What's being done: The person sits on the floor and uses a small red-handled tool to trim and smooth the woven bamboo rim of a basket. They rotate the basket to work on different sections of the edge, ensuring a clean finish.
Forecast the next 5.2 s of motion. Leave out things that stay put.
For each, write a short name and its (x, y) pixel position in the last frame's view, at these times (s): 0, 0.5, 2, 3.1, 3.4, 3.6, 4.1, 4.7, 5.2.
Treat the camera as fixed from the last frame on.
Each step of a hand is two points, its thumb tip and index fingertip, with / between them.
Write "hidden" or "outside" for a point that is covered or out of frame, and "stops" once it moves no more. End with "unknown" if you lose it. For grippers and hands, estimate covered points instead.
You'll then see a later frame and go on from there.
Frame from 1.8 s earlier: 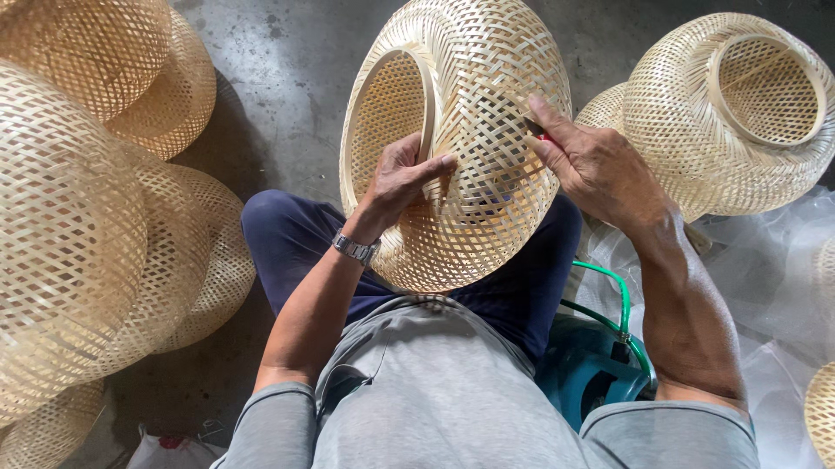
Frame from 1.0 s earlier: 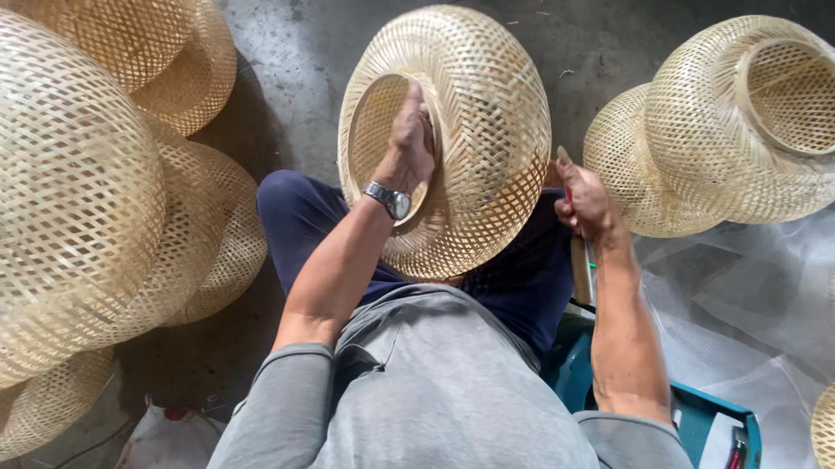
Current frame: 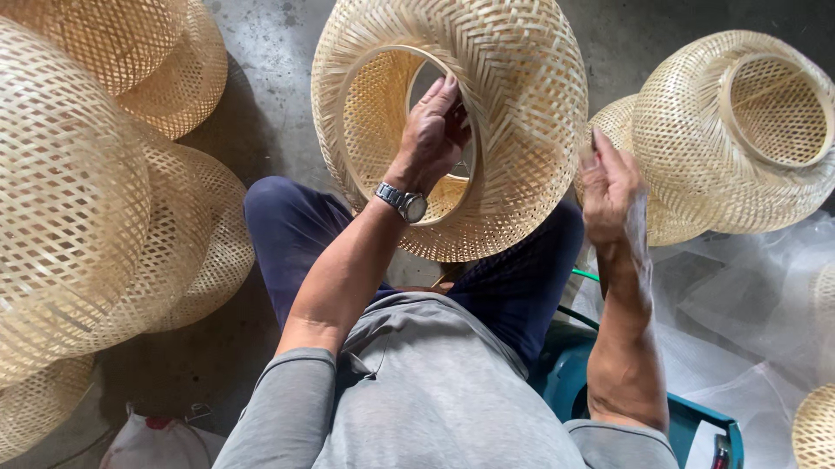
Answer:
round woven bamboo basket: (449, 120) (469, 130) (457, 128) (450, 142) (448, 145) (449, 149) (452, 141) (444, 129) (456, 152)
knife with red-wrapped wooden handle: (603, 221) (614, 224) (595, 256) (579, 236) (572, 238) (572, 245) (583, 265) (592, 231) (584, 237)
left hand: (448, 81)/(458, 80) (460, 75)/(469, 85) (449, 85)/(456, 118) (479, 136)/(480, 126) (437, 94)/(463, 111) (433, 104)/(459, 121) (445, 115)/(468, 117) (476, 155)/(475, 161) (444, 159)/(466, 174)
right hand: (585, 155)/(594, 131) (600, 162)/(613, 142) (564, 217)/(573, 204) (557, 191)/(584, 172) (540, 208)/(565, 164) (533, 219)/(558, 173) (561, 229)/(585, 206) (568, 202)/(599, 171) (551, 210)/(569, 156)

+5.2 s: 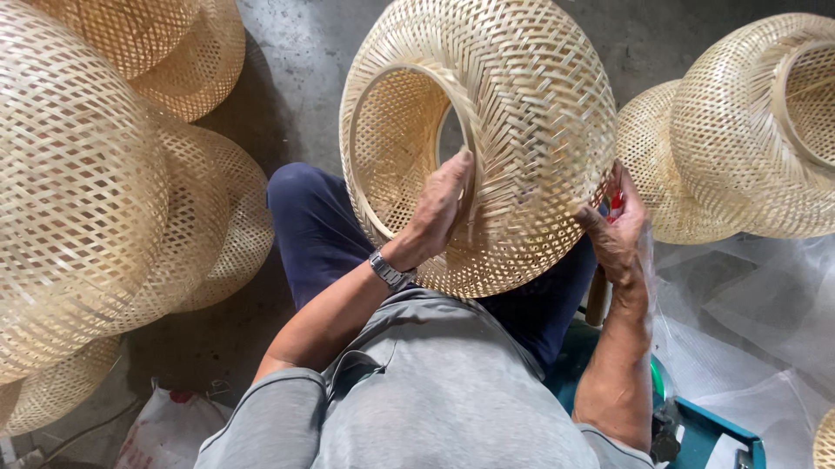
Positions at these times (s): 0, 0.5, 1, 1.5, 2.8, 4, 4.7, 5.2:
round woven bamboo basket: (478, 143) (481, 136) (461, 119) (461, 123) (464, 150) (453, 124) (475, 113) (435, 127)
knife with red-wrapped wooden handle: (609, 240) (611, 240) (614, 240) (593, 256) (591, 223) hidden (583, 284) (559, 294)
left hand: (464, 151)/(486, 166) (424, 102)/(470, 128) (439, 96)/(455, 93) (436, 86)/(458, 106) (426, 118)/(455, 135) (485, 128)/(473, 118) (442, 110)/(459, 130) (413, 99)/(433, 116)
right hand: (576, 211)/(599, 151) (571, 222)/(624, 163) (580, 200)/(609, 172) (570, 216)/(583, 195) (559, 188)/(568, 165) (519, 184)/(556, 140) (594, 236)/(576, 224) (567, 247)/(541, 243)

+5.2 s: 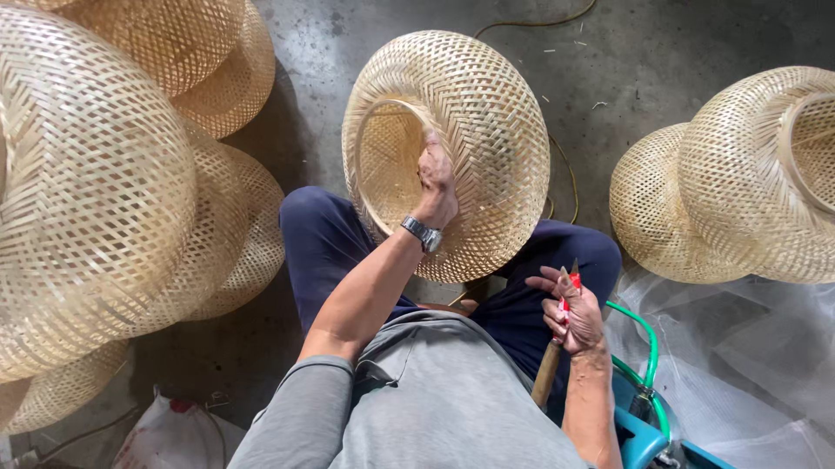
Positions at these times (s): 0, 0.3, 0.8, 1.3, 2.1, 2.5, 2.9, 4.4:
round woven bamboo basket: (446, 156) (468, 159) (462, 151) (460, 137) (473, 132) (479, 131) (460, 122) (485, 121)
knife with red-wrapped wooden handle: (561, 323) (560, 326) (564, 330) (558, 331) (595, 258) (599, 221) (597, 212) (591, 164)
left hand: (426, 130)/(444, 145) (428, 143)/(451, 163) (433, 145)/(450, 151) (431, 144)/(448, 164) (424, 172)/(437, 182) (387, 169)/(408, 184) (357, 168)/(385, 167) (391, 145)/(421, 145)
right hand: (570, 276)/(545, 271) (568, 273)/(542, 276) (575, 280)/(548, 276) (558, 286)/(547, 275) (601, 212)/(585, 208) (603, 172)/(585, 172) (587, 170)/(556, 163) (582, 103)/(580, 131)

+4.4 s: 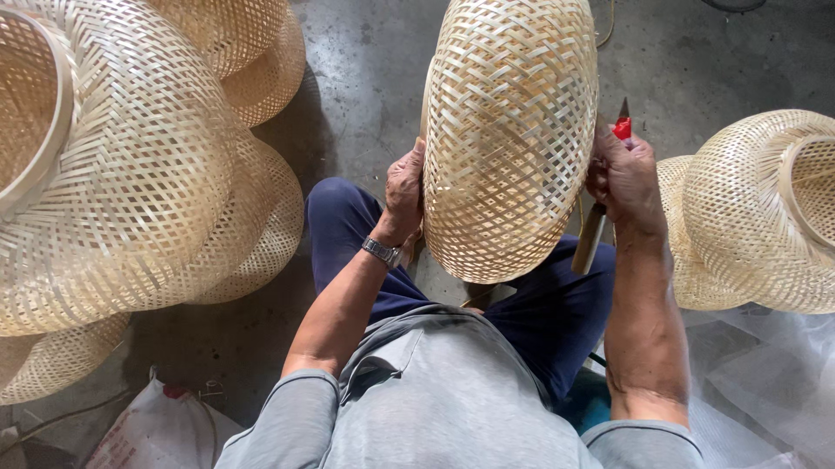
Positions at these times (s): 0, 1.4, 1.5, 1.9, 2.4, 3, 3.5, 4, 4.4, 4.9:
round woven bamboo basket: (509, 130) (527, 146) (530, 146) (517, 125) (551, 117) (479, 117) (480, 150) (482, 156) (484, 151) (508, 168)
knife with red-wrapped wooden handle: (605, 180) (594, 247) (590, 252) (569, 268) (511, 307) (588, 276) (594, 292) (579, 244) (584, 257) (658, 217)
left hand: (416, 144)/(444, 148) (470, 82)/(491, 94) (475, 84)/(494, 93) (488, 93)/(491, 117) (483, 94)/(517, 96) (435, 57)/(469, 61) (445, 81)/(477, 89) (459, 104)/(487, 112) (477, 118)/(502, 118) (494, 138)/(516, 146)
right hand: (602, 122)/(598, 148) (595, 200)/(600, 217) (592, 203)/(595, 216) (600, 210)/(584, 232) (564, 239)/(545, 226) (612, 230)/(587, 230) (597, 216)/(593, 194) (514, 220)/(553, 172) (532, 222)/(573, 183) (609, 199)/(664, 171)

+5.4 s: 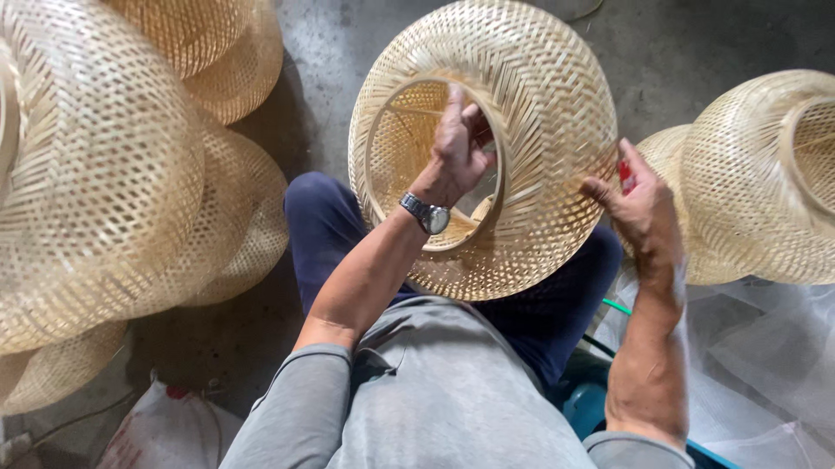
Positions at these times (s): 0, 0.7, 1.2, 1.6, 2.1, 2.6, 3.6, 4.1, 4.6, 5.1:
round woven bamboo basket: (483, 150) (492, 138) (489, 169) (489, 157) (464, 148) (464, 128) (482, 119) (487, 137) (485, 159) (476, 139)
knife with red-wrapped wooden handle: (631, 193) (613, 283) (600, 271) (600, 278) (578, 315) (555, 316) (595, 297) (649, 196) (620, 215) (599, 268)
left hand: (449, 84)/(491, 103) (461, 90)/(497, 115) (472, 133)/(483, 156) (481, 153)/(484, 176) (479, 146)/(481, 150) (506, 181)/(490, 159) (531, 228)/(501, 195) (495, 275)/(475, 242) (452, 137)/(478, 134) (464, 101)/(487, 113)
right hand: (580, 183)/(626, 140) (581, 245)/(596, 234) (561, 242)/(592, 211) (572, 243)/(585, 229) (593, 269)/(563, 264) (569, 282)/(548, 279) (612, 260)/(585, 259) (656, 159)/(638, 156) (583, 193)/(586, 169) (569, 235)/(579, 224)

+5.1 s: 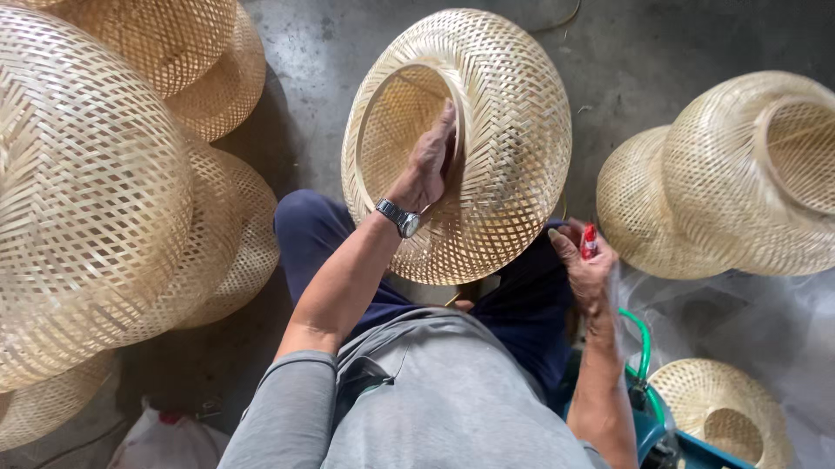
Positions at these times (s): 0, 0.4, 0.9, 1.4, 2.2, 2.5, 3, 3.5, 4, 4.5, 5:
round woven bamboo basket: (457, 146) (469, 181) (457, 149) (456, 142) (506, 135) (513, 155) (452, 88) (418, 106) (415, 122) (431, 111) (396, 130)
knife with red-wrapped wooden handle: (583, 267) (576, 271) (576, 300) (572, 298) (587, 276) (600, 262) (588, 245) (575, 227) (570, 233) stops
left hand: (443, 109)/(467, 120) (479, 166)/(485, 170) (497, 196)/(493, 186) (500, 208)/(490, 188) (425, 172)/(431, 187) (395, 155)/(420, 177) (331, 123)/(364, 126) (250, 161)/(291, 147) (222, 167)/(267, 139) (200, 158)/(215, 152) (481, 156)/(473, 136)
right hand: (551, 236)/(562, 225) (541, 242)/(555, 214) (578, 256)/(567, 256) (573, 251)/(560, 255) (597, 235)/(581, 232) (610, 222)/(598, 222) (591, 170)/(567, 174) (608, 169)/(580, 172) (585, 178)/(578, 202) (587, 172)/(576, 189) (572, 178)/(573, 194)

